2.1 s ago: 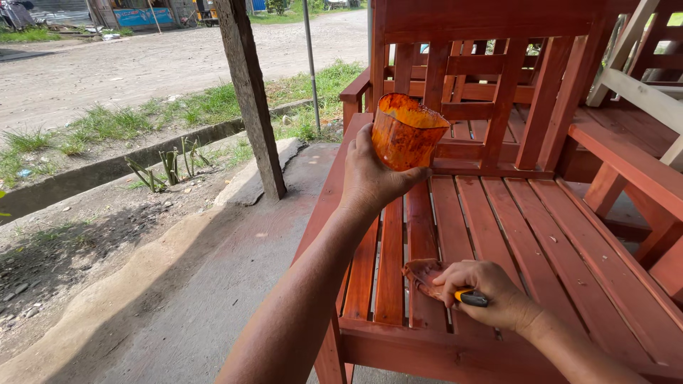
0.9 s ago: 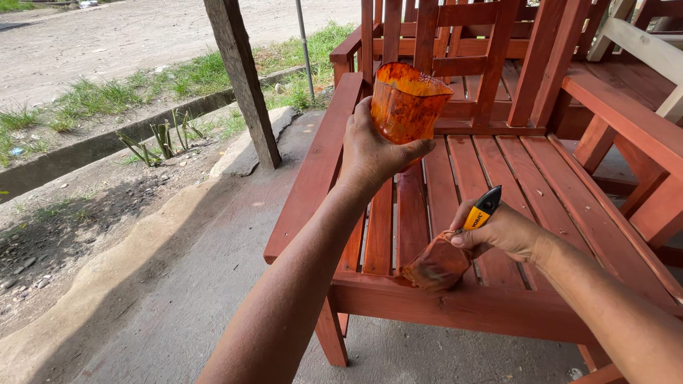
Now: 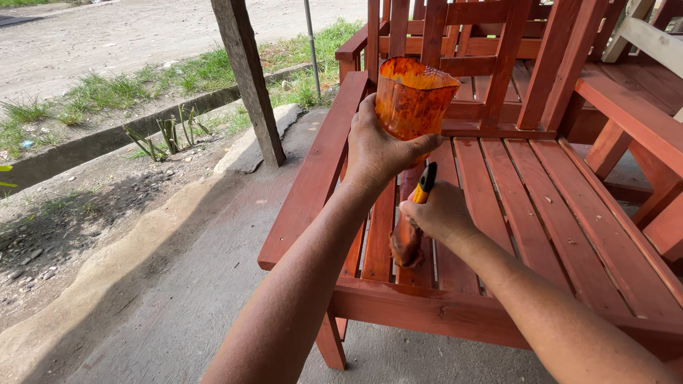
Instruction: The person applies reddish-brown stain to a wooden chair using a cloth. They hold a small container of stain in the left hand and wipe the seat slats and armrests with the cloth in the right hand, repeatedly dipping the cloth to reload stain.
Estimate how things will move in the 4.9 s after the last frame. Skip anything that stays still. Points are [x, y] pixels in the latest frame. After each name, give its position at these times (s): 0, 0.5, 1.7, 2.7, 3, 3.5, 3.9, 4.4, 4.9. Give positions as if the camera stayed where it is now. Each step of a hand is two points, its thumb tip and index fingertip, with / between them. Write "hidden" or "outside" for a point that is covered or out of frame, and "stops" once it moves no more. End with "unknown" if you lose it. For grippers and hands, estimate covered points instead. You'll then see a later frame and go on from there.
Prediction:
orange-stained plastic cup: [414, 99] [402, 98] [380, 86] [363, 88] [361, 89] [367, 85] [375, 87] [370, 100] [384, 105]
cloth-wrapped brush with yellow-black handle: [413, 217] [406, 226] [402, 227] [364, 225] [377, 230] [358, 251] [359, 228] [353, 252] [365, 272]
left hand: [439, 141]/[383, 96] [426, 138]/[366, 95] [404, 125]/[343, 77] [391, 126]/[336, 90] [390, 127]/[332, 89] [396, 125]/[343, 89] [403, 126]/[344, 84] [397, 138]/[341, 97] [412, 147]/[351, 104]
right hand: [405, 206]/[413, 216] [391, 207]/[399, 208] [385, 216]/[392, 212] [355, 200]/[365, 203] [364, 211]/[374, 206] [348, 238]/[361, 244] [349, 217]/[353, 218] [334, 247]/[341, 250] [353, 260]/[363, 266]

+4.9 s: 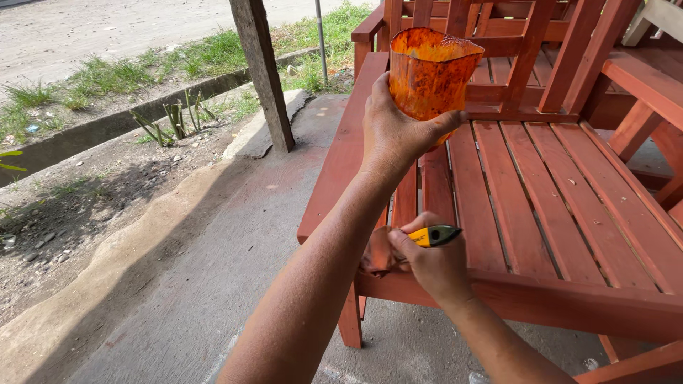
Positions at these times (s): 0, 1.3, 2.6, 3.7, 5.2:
orange-stained plastic cup: [432, 75] [613, 153] [545, 129] [532, 116] [480, 182]
cloth-wrapped brush with yellow-black handle: [406, 243] outside outside outside [549, 157]
left hand: [461, 116]/[394, 75] [640, 206]/[571, 138] [578, 177]/[505, 121] [567, 162]/[490, 106] [496, 225]/[445, 157]
right hand: [394, 231]/[403, 237] outside [667, 285]/[678, 282] outside [546, 169]/[541, 154]

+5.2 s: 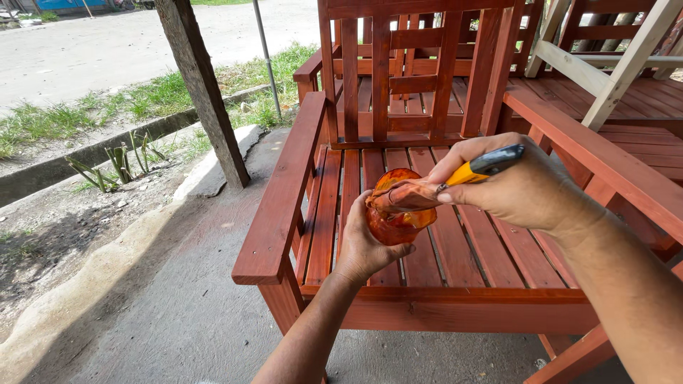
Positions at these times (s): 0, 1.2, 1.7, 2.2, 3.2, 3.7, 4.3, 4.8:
orange-stained plastic cup: [401, 209] [387, 191] [357, 155] [371, 127] [366, 134] [385, 142] [390, 146] [376, 145]
cloth-wrapped brush with yellow-black handle: [440, 187] [506, 160] [438, 241] [413, 182] [410, 154] [427, 212] [451, 270] [454, 247]
left hand: [418, 247]/[370, 188] [401, 224]/[363, 181] [383, 179]/[332, 147] [396, 152]/[344, 126] [391, 153]/[341, 131] [412, 173]/[353, 139] [418, 182]/[357, 141] [403, 180]/[346, 140]
right hand: [438, 197]/[434, 184] [522, 157]/[524, 150] [442, 249]/[437, 247] [416, 190]/[412, 186] [414, 163]/[410, 157] [431, 225]/[427, 215] [459, 283]/[454, 275] [458, 240]/[455, 233]

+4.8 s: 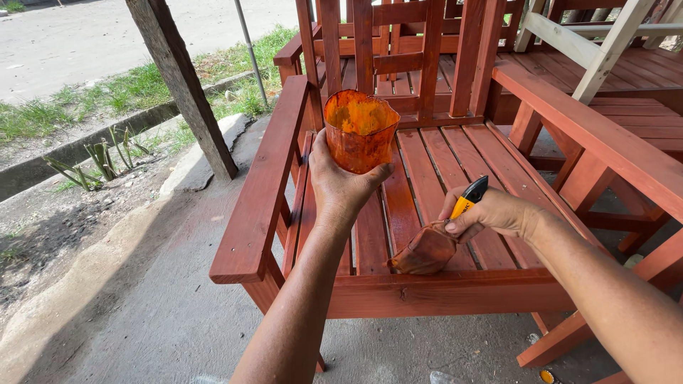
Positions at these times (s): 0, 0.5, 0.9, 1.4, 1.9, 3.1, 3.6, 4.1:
orange-stained plastic cup: [360, 131] [359, 132] [352, 132] [350, 136] [340, 119] [336, 109] [332, 118] [341, 126]
cloth-wrapped brush with yellow-black handle: [444, 233] [429, 201] [401, 197] [414, 217] [394, 155] [374, 117] [372, 135] [379, 180]
left hand: [389, 166]/[328, 127] [390, 166]/[324, 129] [384, 167]/[315, 131] [380, 167]/[317, 135] [367, 139]/[308, 119] [356, 123]/[306, 109] [353, 134]/[304, 115] [364, 148]/[306, 124]
right hand: [448, 225]/[445, 218] [425, 203]/[425, 194] [395, 193]/[403, 192] [408, 200]/[414, 200] [389, 143]/[394, 143] [368, 115]/[372, 111] [372, 142]/[368, 137] [381, 190]/[378, 185]

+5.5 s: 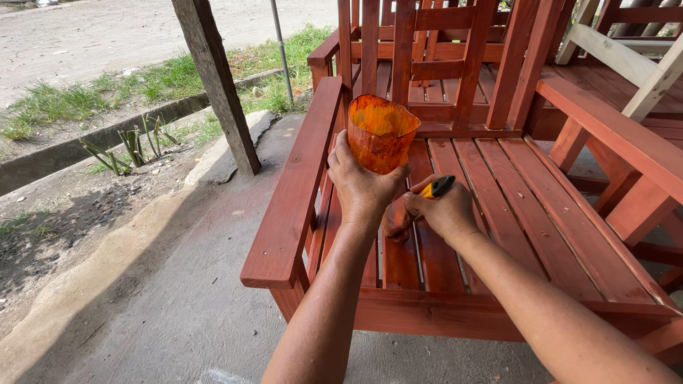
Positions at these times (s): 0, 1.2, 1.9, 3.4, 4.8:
orange-stained plastic cup: [381, 134] [368, 120] [371, 123] [401, 133] [393, 122]
cloth-wrapped brush with yellow-black handle: [414, 206] [401, 145] [397, 122] [495, 235] [444, 127]
left hand: [407, 169]/[342, 131] [390, 139]/[341, 114] [392, 146]/[342, 117] [426, 168]/[363, 128] [410, 148]/[363, 117]
right hand: [407, 198]/[413, 198] [395, 136]/[399, 135] [384, 123]/[386, 126] [489, 219]/[496, 220] [443, 112]/[444, 114]

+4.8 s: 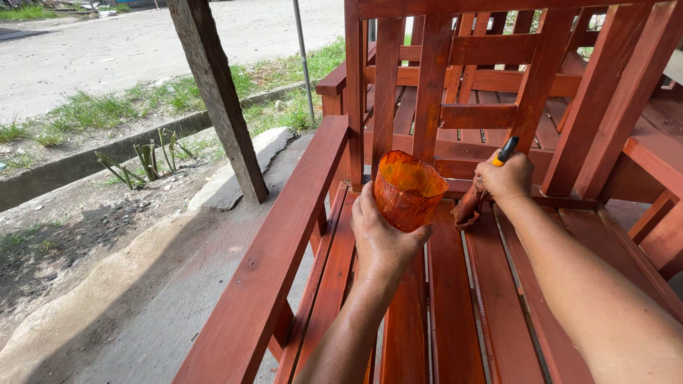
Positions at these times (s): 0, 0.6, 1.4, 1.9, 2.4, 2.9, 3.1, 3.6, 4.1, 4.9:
orange-stained plastic cup: [409, 191] [407, 187] [460, 236] [490, 288] [462, 274] [458, 271] [448, 264] [428, 260] [437, 259] [464, 242]
cloth-wrapped brush with yellow-black handle: [482, 186] [480, 184] [508, 298] outside outside outside outside outside outside [547, 337]
left hand: [431, 229]/[366, 180] [430, 226]/[365, 177] [489, 296]/[402, 218] [525, 361]/[420, 259] [503, 353]/[389, 244] [495, 347]/[385, 246] [487, 335]/[377, 238] [460, 327]/[359, 240] [479, 328]/[371, 234] [499, 305]/[406, 223]
right hand: [482, 165]/[483, 169] [474, 175]/[478, 174] [502, 287]/[505, 288] outside outside outside outside outside outside [550, 352]/[546, 347]

